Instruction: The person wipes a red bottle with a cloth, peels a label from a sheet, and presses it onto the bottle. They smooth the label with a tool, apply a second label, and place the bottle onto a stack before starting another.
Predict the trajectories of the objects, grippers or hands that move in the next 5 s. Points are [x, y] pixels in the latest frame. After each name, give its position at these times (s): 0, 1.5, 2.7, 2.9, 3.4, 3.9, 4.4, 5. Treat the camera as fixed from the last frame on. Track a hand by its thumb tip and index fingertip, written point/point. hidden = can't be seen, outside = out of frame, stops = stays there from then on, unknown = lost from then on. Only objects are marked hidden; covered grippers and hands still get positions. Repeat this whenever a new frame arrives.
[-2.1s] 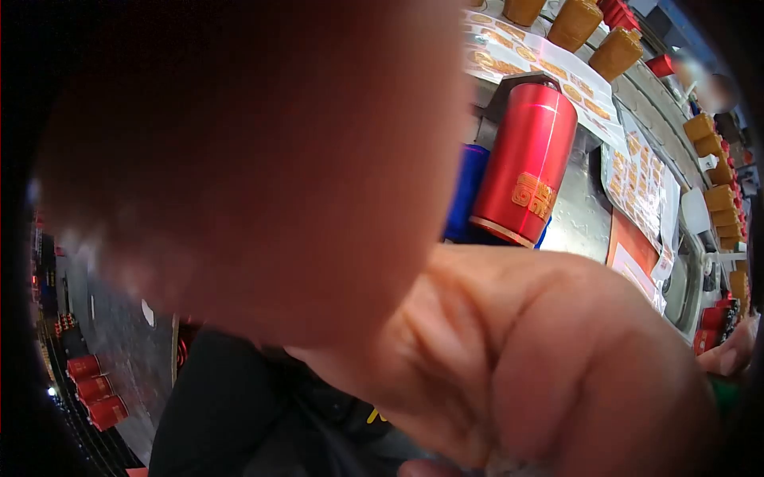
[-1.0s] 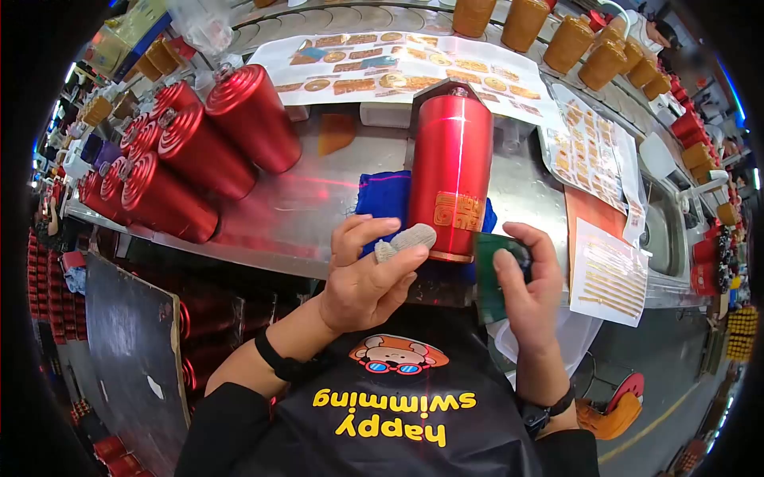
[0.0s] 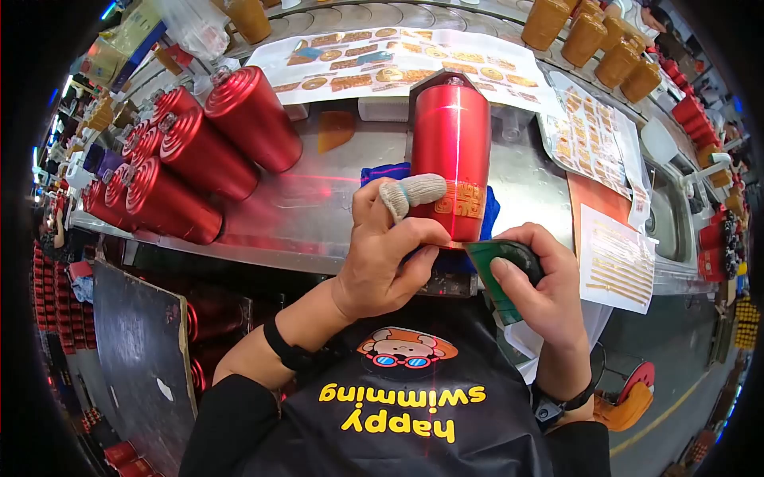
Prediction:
green squeegee with black grip: [503, 272] [508, 268] hidden hidden [506, 279] [484, 276] [486, 276] [494, 276]
left hand: [427, 252]/[442, 235] [433, 246]/[432, 225] [442, 238]/[426, 191] [442, 235]/[421, 187] [443, 234]/[422, 184] [447, 238]/[423, 187] [435, 235]/[413, 189] [421, 249]/[410, 221]
right hand: [498, 264]/[499, 248] [504, 257]/[503, 239] [498, 280]/[473, 240] [497, 278]/[473, 241] [505, 273]/[495, 231] [484, 264]/[476, 232] [486, 262]/[479, 234] [496, 263]/[489, 234]

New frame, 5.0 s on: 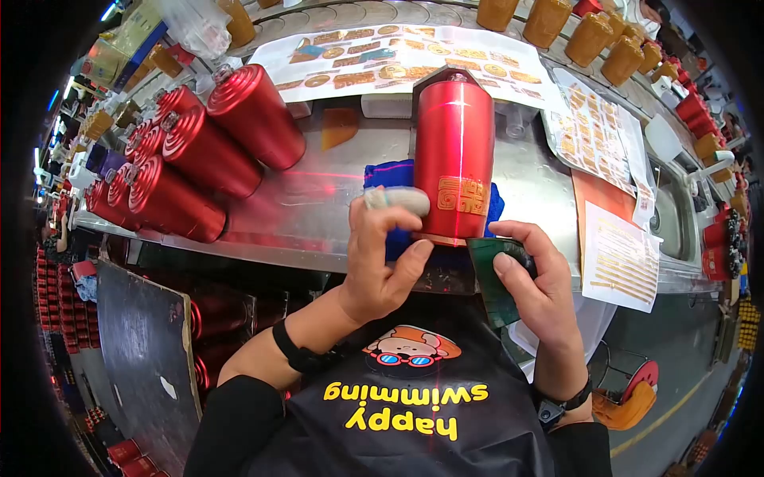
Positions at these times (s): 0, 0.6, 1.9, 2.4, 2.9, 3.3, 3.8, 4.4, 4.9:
green squeegee with black grip: [499, 273] [510, 272] [512, 260] [511, 261] [507, 252] [467, 258] [466, 260] [469, 262] [474, 259]
left hand: [425, 247]/[415, 217] [436, 267]/[445, 260] [443, 234]/[414, 164] [442, 237]/[414, 165] [435, 251]/[411, 166] [439, 240]/[444, 171] [443, 237]/[436, 168] [458, 244]/[445, 154] [459, 243]/[442, 154]
right hand: [500, 260]/[494, 231] [509, 254]/[514, 235] [506, 253]/[514, 230] [507, 251]/[515, 231] [498, 255]/[502, 236] [476, 277]/[468, 262] [476, 279]/[472, 271] [486, 282]/[473, 266] [488, 283]/[479, 267]

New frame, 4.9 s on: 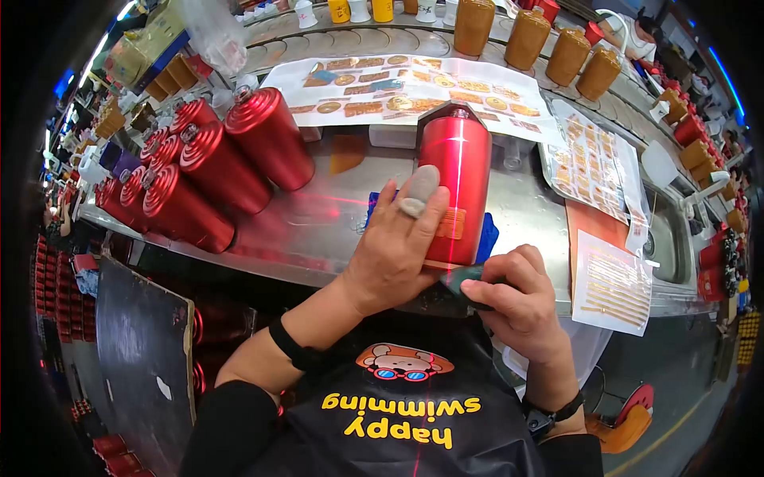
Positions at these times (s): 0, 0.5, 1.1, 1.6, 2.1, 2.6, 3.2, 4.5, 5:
gold character decal label: hidden hidden hidden hidden [637, 230] [637, 230] [638, 229] [529, 96] [507, 87]
left hand: [454, 268]/[440, 186] [448, 270]/[415, 187] [447, 272]/[412, 187] [446, 272]/[411, 188] [435, 266]/[402, 191] unknown
right hand: [478, 306]/[470, 289] [483, 303]/[480, 294] [629, 207]/[620, 192] [635, 175]/[622, 168] [637, 217]/[641, 235] [643, 213]/[641, 226] [647, 220]/[650, 229] [536, 86]/[541, 86] [517, 85]/[522, 83]

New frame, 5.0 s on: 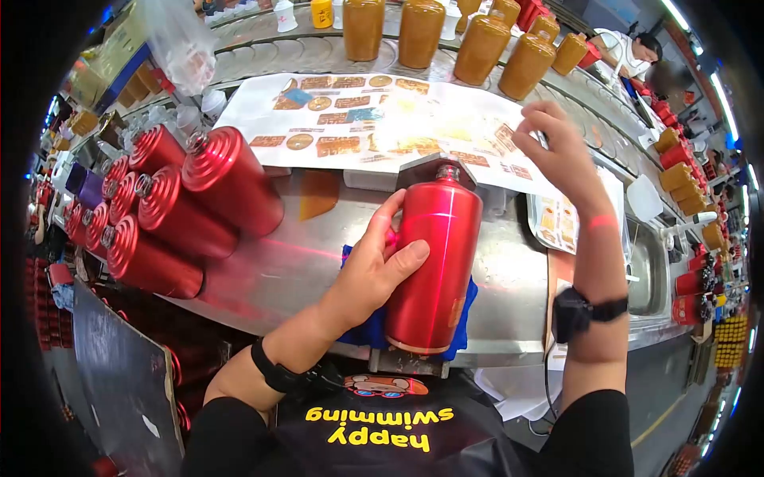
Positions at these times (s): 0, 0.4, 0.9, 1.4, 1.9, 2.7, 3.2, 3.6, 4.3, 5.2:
green squeegee with black grip: hidden hidden [498, 220] [489, 231] [486, 238] [485, 242] [485, 248] [484, 245] [486, 243] [481, 319]
gold character decal label: [506, 138] [441, 252] [445, 248] [442, 244] [445, 238] [446, 241] stops
left hand: [422, 239]/[408, 198] [406, 236]/[403, 195] [442, 233]/[407, 181] [446, 237]/[408, 182] [449, 249]/[404, 181] [441, 245]/[405, 185] unknown
right hand: [518, 137]/[523, 134] [461, 235]/[474, 226] [471, 215]/[478, 193] [458, 228]/[472, 192] [452, 239]/[475, 191] [454, 249]/[480, 195] [452, 250]/[480, 195] [454, 242]/[478, 197] [459, 242]/[477, 198] [465, 328]/[469, 301]

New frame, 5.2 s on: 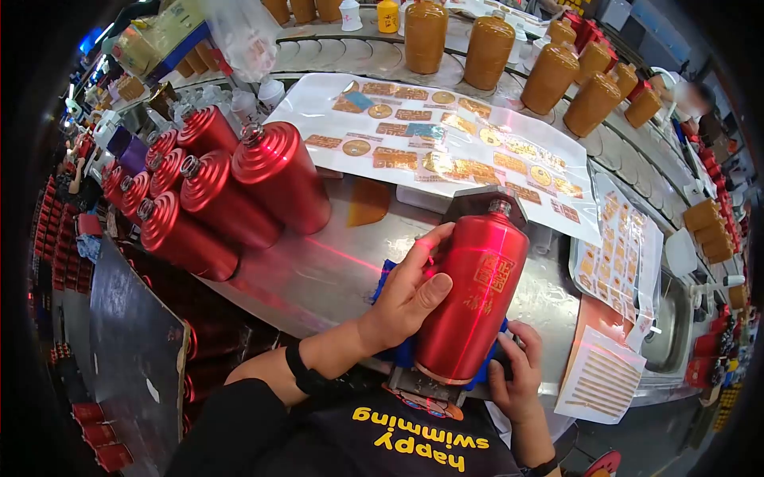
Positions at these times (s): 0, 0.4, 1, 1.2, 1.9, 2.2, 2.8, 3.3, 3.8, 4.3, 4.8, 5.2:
red bottle with gold decals: [473, 297] [474, 292] [475, 284] [479, 282] [480, 281] [478, 287] [471, 295] stops
green squeegee with black grip: [506, 355] [505, 355] [506, 354] [505, 352] [504, 346] [505, 349] [505, 352] [529, 340] [523, 294] [526, 289] [525, 287] [523, 296]
right hand: [489, 362]/[499, 336] [491, 359]/[498, 335] [489, 362]/[498, 337] [489, 362]/[497, 336] [490, 361]/[499, 336] [488, 359]/[498, 335] [493, 356]/[501, 335] [533, 308]/[539, 273] [504, 284]/[522, 243] [506, 278]/[519, 240] [503, 275]/[521, 239] [501, 288]/[525, 245]

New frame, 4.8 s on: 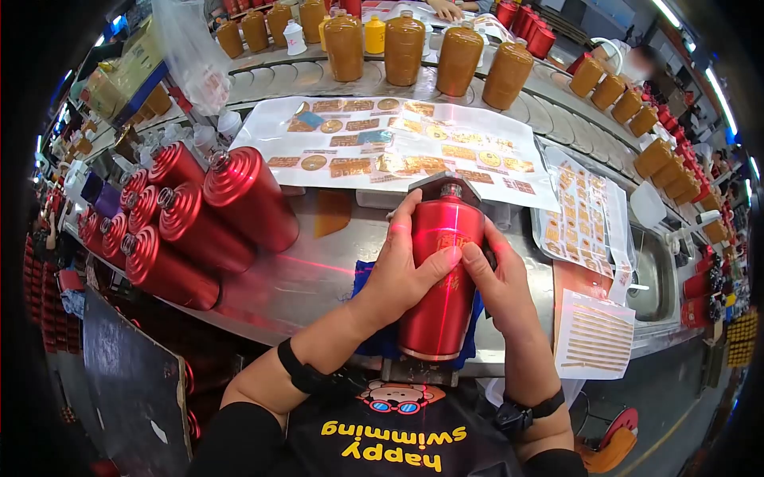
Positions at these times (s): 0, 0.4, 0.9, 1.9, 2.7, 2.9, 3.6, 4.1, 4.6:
green squeegee with black grip: [488, 258] [488, 265] [489, 268] [487, 274] [508, 248] [470, 202] [438, 326] [437, 212] [443, 316]
left hand: [454, 253]/[415, 198] [451, 264]/[413, 201] [445, 259]/[414, 197] [446, 249]/[415, 199] [450, 267]/[410, 206] [441, 333]/[402, 233] [433, 364]/[405, 263] [427, 235]/[419, 180] [450, 182]/[458, 185]
right hand: [463, 248]/[477, 216] [463, 260]/[482, 221] [466, 262]/[479, 225] [464, 262]/[479, 223] [494, 246]/[507, 215] [463, 225]/[475, 210] [447, 341]/[452, 328] [444, 227]/[458, 214] [451, 325]/[455, 308]

